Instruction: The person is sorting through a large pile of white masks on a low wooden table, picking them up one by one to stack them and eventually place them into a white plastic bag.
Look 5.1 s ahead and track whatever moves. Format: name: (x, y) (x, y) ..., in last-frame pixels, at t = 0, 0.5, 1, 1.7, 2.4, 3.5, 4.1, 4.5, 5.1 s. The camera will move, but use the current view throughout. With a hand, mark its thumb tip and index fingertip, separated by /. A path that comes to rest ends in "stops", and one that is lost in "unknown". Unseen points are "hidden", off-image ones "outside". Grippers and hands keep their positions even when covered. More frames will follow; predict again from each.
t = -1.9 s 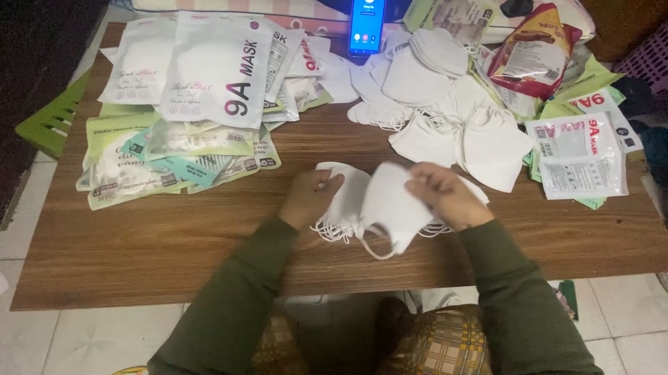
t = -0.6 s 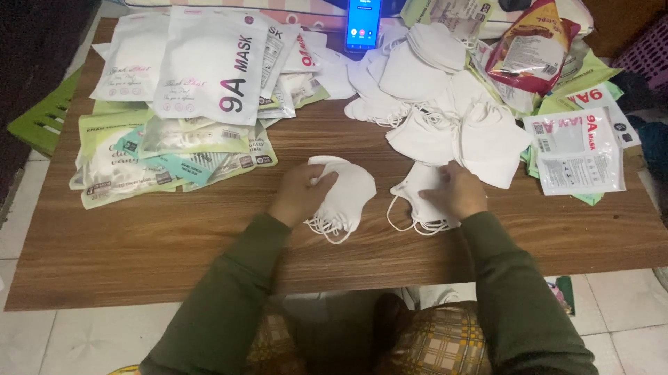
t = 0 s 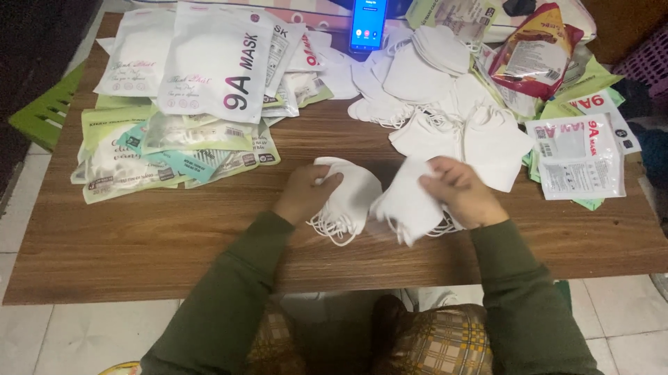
stack of white masks: (345, 196) (351, 214) (358, 216) (350, 203) (349, 206) (355, 202) (339, 184) (288, 144) (304, 150)
small stack of white masks: hidden hidden hidden hidden hidden hidden hidden (328, 207) (459, 206)
white mask: (411, 200) (375, 218) (376, 221) (354, 201) (353, 204) hidden hidden hidden hidden
white mask: hidden (463, 196) (463, 196) (451, 201) (450, 197) (365, 204) (341, 183) (292, 144) (311, 152)
left hand: (342, 176)/(337, 176) (351, 181)/(354, 193) (372, 204)/(366, 199) (350, 182)/(345, 181) (346, 185)/(341, 184) (361, 188)/(356, 174) (327, 176)/(337, 163) (278, 146)/(280, 127) (292, 146)/(295, 130)
right hand: (423, 178)/(419, 173) (379, 199)/(378, 197) (378, 199)/(377, 199) (443, 185)/(444, 177) (447, 202)/(466, 183) (369, 186)/(373, 184) (365, 149)/(358, 160) (330, 198)/(347, 175) (441, 185)/(455, 161)

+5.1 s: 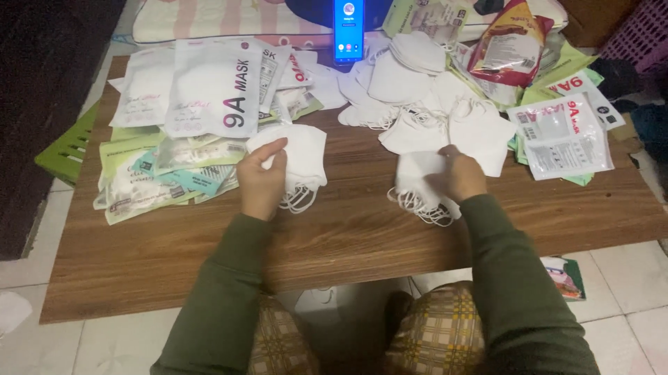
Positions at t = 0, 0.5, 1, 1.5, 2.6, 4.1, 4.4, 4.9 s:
stack of white masks: (294, 156) (319, 181) (338, 195) (330, 188) (327, 195) (341, 202) stops
white mask: (296, 154) (321, 179) hidden hidden hidden hidden hidden hidden
white mask: (424, 177) (430, 173) (357, 198) (335, 185) hidden hidden hidden hidden
white mask: hidden hidden (455, 188) (432, 182) (369, 192) (344, 199) stops
white mask: hidden hidden hidden hidden (456, 186) (430, 186) stops
left hand: (282, 153)/(284, 139) (318, 164)/(318, 161) (337, 173)/(336, 178) (328, 173)/(328, 174) (330, 175)/(331, 176) (331, 184)/(334, 187) stops
right hand: (431, 179)/(442, 155) (448, 162)/(452, 156) (369, 180)/(370, 176) (430, 185)/(444, 163) (385, 175)/(385, 170) (428, 187)/(442, 167) stops

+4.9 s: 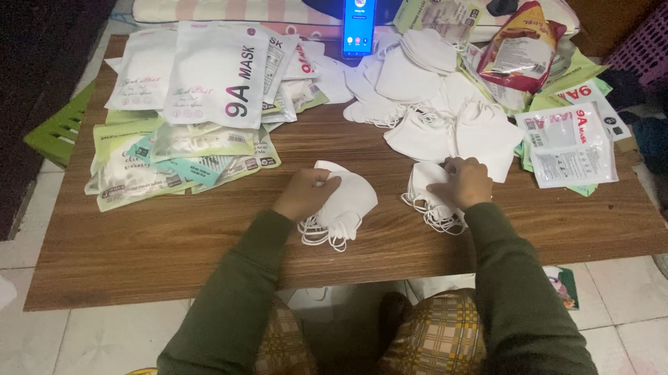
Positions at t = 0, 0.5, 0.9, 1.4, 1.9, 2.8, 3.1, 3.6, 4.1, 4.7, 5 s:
white mask: (431, 183) (432, 183) (418, 165) (361, 202) (349, 197) (349, 198) (349, 198) (347, 198) hidden hidden hidden
white mask: hidden hidden hidden (460, 192) (460, 192) (432, 188) (431, 188) (430, 185) (370, 209) (352, 198) (347, 193)
white mask: hidden hidden hidden hidden hidden hidden hidden hidden (463, 195) (463, 195) (432, 192)
left hand: (337, 180)/(339, 182) (336, 180)/(336, 182) (333, 178)/(333, 180) (335, 167)/(341, 182) (337, 177)/(339, 185) (335, 178)/(338, 183) (334, 177)/(339, 182) (332, 178)/(337, 183) (340, 177)/(342, 186) (340, 179)/(337, 183) (334, 177)/(333, 176)
right hand: (432, 189)/(447, 172) (446, 179)/(449, 163) (437, 151)/(441, 146) (372, 183)/(374, 179) (394, 170)/(396, 161) (432, 192)/(448, 166) (434, 192)/(446, 168) (435, 175)/(441, 165) (375, 188)/(375, 186) (388, 180)/(386, 172) (437, 186)/(440, 175)

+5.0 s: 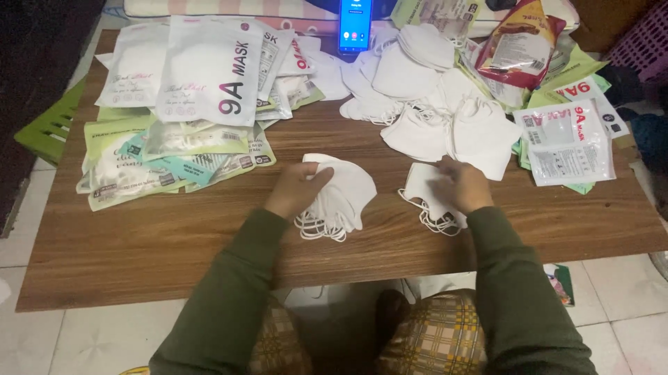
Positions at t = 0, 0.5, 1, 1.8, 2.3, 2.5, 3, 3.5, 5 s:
stack of white masks: (340, 193) (344, 203) (340, 194) (351, 197) (358, 191) (341, 182) (338, 186) (347, 195) (349, 192)
white mask: (430, 189) (432, 189) (411, 180) (360, 197) (362, 189) (345, 180) (342, 183) hidden hidden
white mask: hidden hidden hidden (460, 190) (460, 190) (431, 185) (430, 184) (377, 200) (354, 190)
white mask: hidden hidden hidden hidden hidden hidden hidden (462, 189) (432, 194)
left hand: (332, 174)/(331, 173) (339, 181)/(338, 185) (333, 164)/(327, 164) (346, 178)/(348, 169) (343, 185)/(359, 175) (328, 175)/(340, 163) (330, 171)/(336, 164) (360, 181)/(350, 174) (335, 171)/(334, 170)
right hand: (436, 183)/(439, 172) (435, 191)/(442, 176) (425, 172)/(422, 163) (362, 191)/(369, 182) (400, 161)/(395, 152) (436, 174)/(442, 164) (432, 187)/(442, 174) (381, 203)/(380, 185) (442, 192)/(445, 176)

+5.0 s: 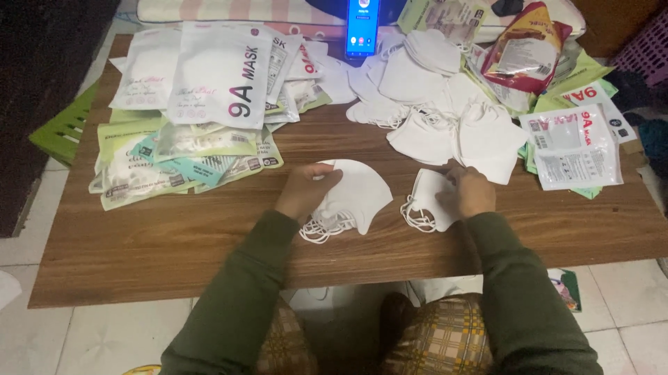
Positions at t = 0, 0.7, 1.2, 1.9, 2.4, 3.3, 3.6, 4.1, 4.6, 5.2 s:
stack of white masks: (353, 195) (353, 197) (353, 197) (345, 200) (350, 208) (349, 196) (349, 197) (349, 198) (350, 197) (343, 200)
white mask: (435, 198) (436, 198) (438, 199) (404, 199) (372, 211) (355, 194) (355, 194) (355, 195) (356, 194) hidden
white mask: hidden hidden hidden hidden (449, 189) (433, 194) (431, 194) (432, 195) (430, 195) (392, 200)
left hand: (339, 174)/(338, 173) (340, 176)/(339, 177) (338, 176)/(339, 176) (340, 178)/(342, 180) (354, 187)/(354, 189) (338, 176)/(341, 177) stops
right hand: (445, 195)/(449, 180) (449, 197)/(451, 180) (447, 198)/(454, 182) (413, 185)/(411, 178) (376, 196)/(379, 195) (437, 193)/(448, 177) (438, 195)/(445, 181) (437, 195)/(444, 177) (437, 194)/(440, 181) (399, 187)/(397, 184)

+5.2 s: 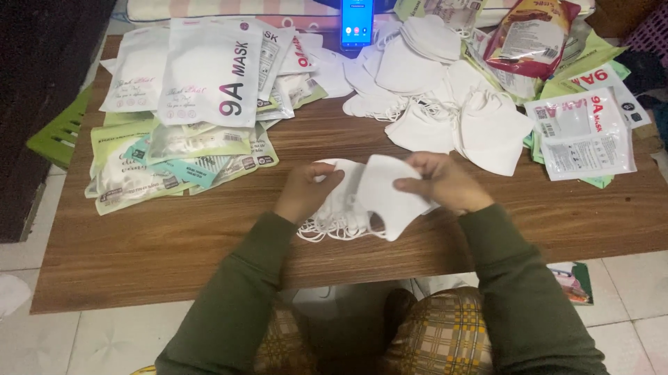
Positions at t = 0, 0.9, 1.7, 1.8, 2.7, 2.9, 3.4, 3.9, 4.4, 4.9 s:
stack of white masks: (341, 196) (345, 189) (341, 190) (340, 190) (311, 137) (309, 148) (330, 162) (353, 189) stops
small stack of white masks: hidden hidden hidden hidden (329, 202) (320, 208) (390, 199) (436, 193) stops
white mask: (391, 195) (349, 186) (344, 187) (342, 187) hidden hidden hidden hidden hidden hidden
white mask: hidden (428, 184) (411, 166) (399, 179) (312, 132) (310, 143) (332, 156) (356, 186) stops
left hand: (338, 173)/(341, 175) (337, 171)/(334, 169) (332, 170)/(335, 170) (332, 169)/(335, 170) (273, 131)/(276, 132) (279, 134)/(280, 137) (305, 144)/(304, 147) (339, 169)/(337, 170) (344, 172)/(342, 175) (344, 173)/(338, 172)
right hand: (399, 181)/(397, 178) (437, 172)/(440, 165) (429, 161)/(430, 155) (413, 169)/(413, 164) (361, 174)/(366, 166) (320, 217)/(326, 206) (388, 209)/(391, 205) (444, 188)/(440, 164) (447, 188)/(449, 166) (434, 178)/(431, 146)

